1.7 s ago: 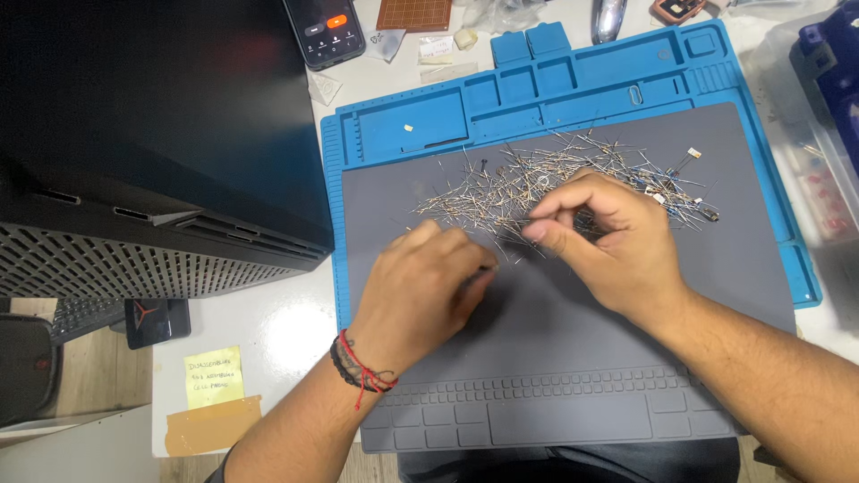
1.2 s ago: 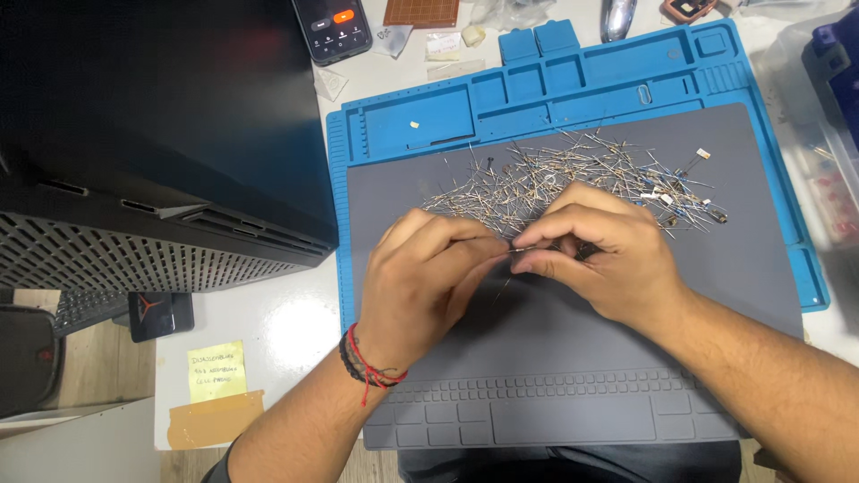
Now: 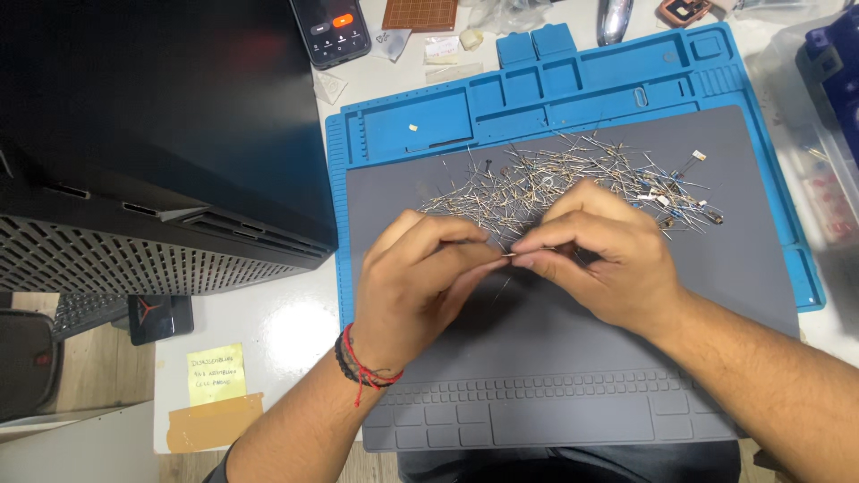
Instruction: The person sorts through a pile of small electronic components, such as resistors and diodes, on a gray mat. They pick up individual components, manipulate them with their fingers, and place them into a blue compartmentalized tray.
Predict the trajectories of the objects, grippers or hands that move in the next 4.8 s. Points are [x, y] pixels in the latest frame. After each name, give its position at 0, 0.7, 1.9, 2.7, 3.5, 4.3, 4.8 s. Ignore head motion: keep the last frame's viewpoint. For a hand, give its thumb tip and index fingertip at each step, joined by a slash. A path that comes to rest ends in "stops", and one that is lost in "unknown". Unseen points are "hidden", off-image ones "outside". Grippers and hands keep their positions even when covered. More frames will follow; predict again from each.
small resistor with wire leads: [510, 255] [511, 258] [444, 231] [504, 253] [509, 252] [509, 255] [513, 261]
left hand: [494, 257]/[497, 255] [493, 260]/[496, 262] [453, 222]/[447, 228] [494, 256]/[497, 249] [500, 257]/[506, 253] [493, 257]/[501, 259] [501, 274]/[508, 270]
right hand: [515, 247]/[521, 245] [518, 257]/[528, 249] [520, 284]/[504, 275] [521, 251]/[518, 239] [515, 250]/[518, 249] [517, 245]/[519, 246] [524, 245]/[528, 247]

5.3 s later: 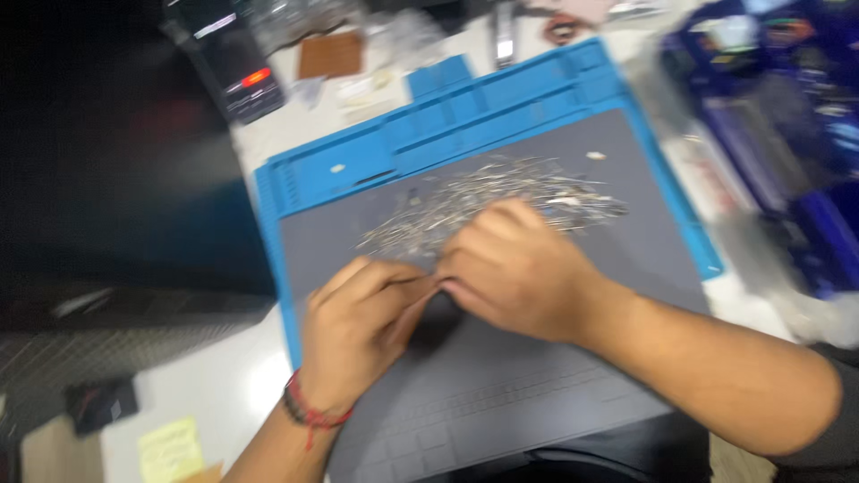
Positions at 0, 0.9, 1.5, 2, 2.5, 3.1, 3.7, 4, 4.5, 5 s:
small resistor with wire leads: hidden hidden hidden hidden hidden hidden [446, 242] [442, 259] [443, 264] [444, 267]
left hand: [434, 288]/[436, 285] [437, 280]/[432, 271] [421, 282]/[431, 271] [374, 280]/[392, 249] [399, 285]/[417, 265] [416, 280]/[416, 293] [437, 246]/[436, 240] [437, 267]/[431, 262] [435, 271]/[427, 268] [437, 276]/[431, 271]
right hand: [442, 280]/[440, 276] outside unknown

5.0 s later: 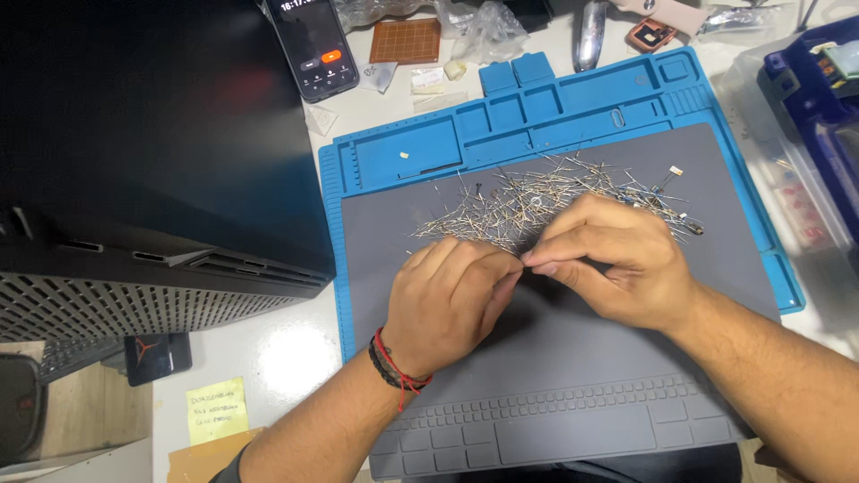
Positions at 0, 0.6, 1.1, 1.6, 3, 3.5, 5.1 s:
small resistor with wire leads: [525, 266] [522, 262] [526, 252] [532, 258] [533, 265] [543, 256] hidden
left hand: [515, 274]/[511, 267] [510, 268]/[508, 264] [506, 260]/[505, 252] [508, 268]/[510, 264] [518, 273]/[519, 276] [518, 273]/[515, 273] [509, 256]/[497, 242]
right hand: [532, 259]/[527, 264] [535, 257]/[530, 257] [545, 244]/[539, 243] [538, 264]/[538, 241] [544, 255]/[539, 253] [543, 258]/[537, 254] outside

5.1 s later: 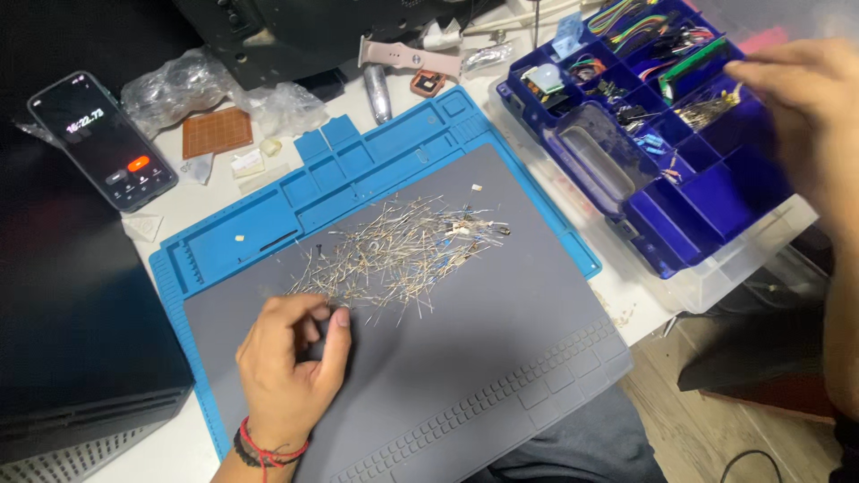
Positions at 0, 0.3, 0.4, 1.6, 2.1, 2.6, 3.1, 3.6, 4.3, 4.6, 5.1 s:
left hand: [339, 311]/[318, 304] [308, 330]/[296, 291] [303, 336]/[296, 286] [335, 319]/[334, 342] [356, 319]/[333, 319] [345, 311]/[332, 323] [334, 313]/[330, 313] [337, 321]/[334, 321] [339, 319]/[322, 320] [333, 318]/[326, 321] [328, 318]/[320, 319]
right hand: [745, 70]/[743, 60] [594, 183]/[561, 162] [550, 210]/[528, 188] [367, 313]/[357, 299] [364, 306]/[363, 300] [367, 300]/[365, 298] [365, 299]/[355, 284] [359, 305]/[366, 301] stops

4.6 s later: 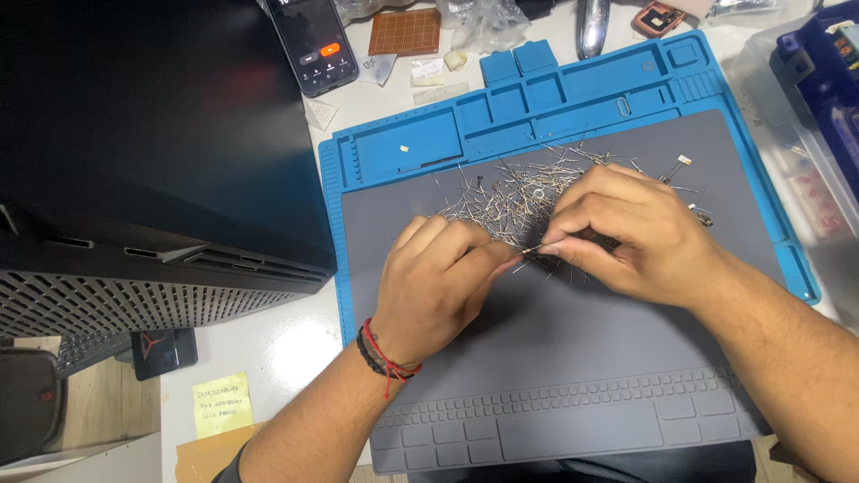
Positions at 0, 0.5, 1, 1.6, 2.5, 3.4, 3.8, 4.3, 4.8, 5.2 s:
left hand: [515, 253]/[505, 253] [509, 251]/[499, 249] [497, 240]/[498, 243] [494, 247]/[507, 254] [500, 247]/[498, 251] [510, 254]/[506, 252] stops
right hand: [549, 243]/[548, 241] [551, 247]/[550, 243] [556, 239]/[555, 237] [555, 235]/[555, 235] [551, 237]/[563, 228] [545, 258]/[549, 254] [547, 259]/[549, 255] [540, 262]/[539, 244] [544, 258]/[545, 249] [532, 262]/[539, 239]

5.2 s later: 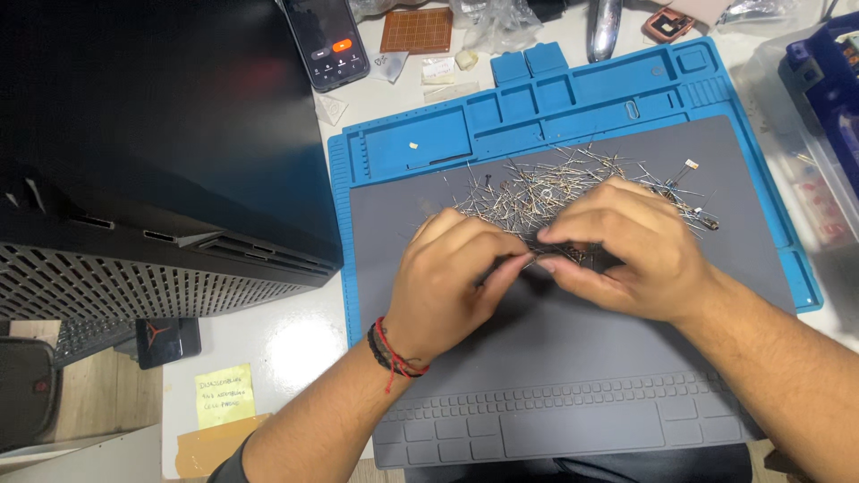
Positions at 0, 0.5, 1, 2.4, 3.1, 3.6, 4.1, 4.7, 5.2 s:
small resistor with wire leads: [537, 254] [535, 249] [536, 254] [548, 261] [572, 284] outside hidden hidden hidden
left hand: [526, 255]/[520, 255] [533, 258]/[527, 253] [524, 260]/[527, 259] [531, 274]/[528, 276] [539, 326]/[542, 260] [512, 248]/[505, 209] [463, 251]/[484, 225] [476, 256]/[478, 249] [481, 242]/[479, 251]
right hand: [542, 261]/[549, 238] [541, 249]/[545, 244] [550, 256]/[549, 247] [563, 256]/[563, 253] [579, 286]/[578, 280] outside [828, 225]/[808, 197] [512, 259]/[534, 260] [526, 259]/[530, 252]

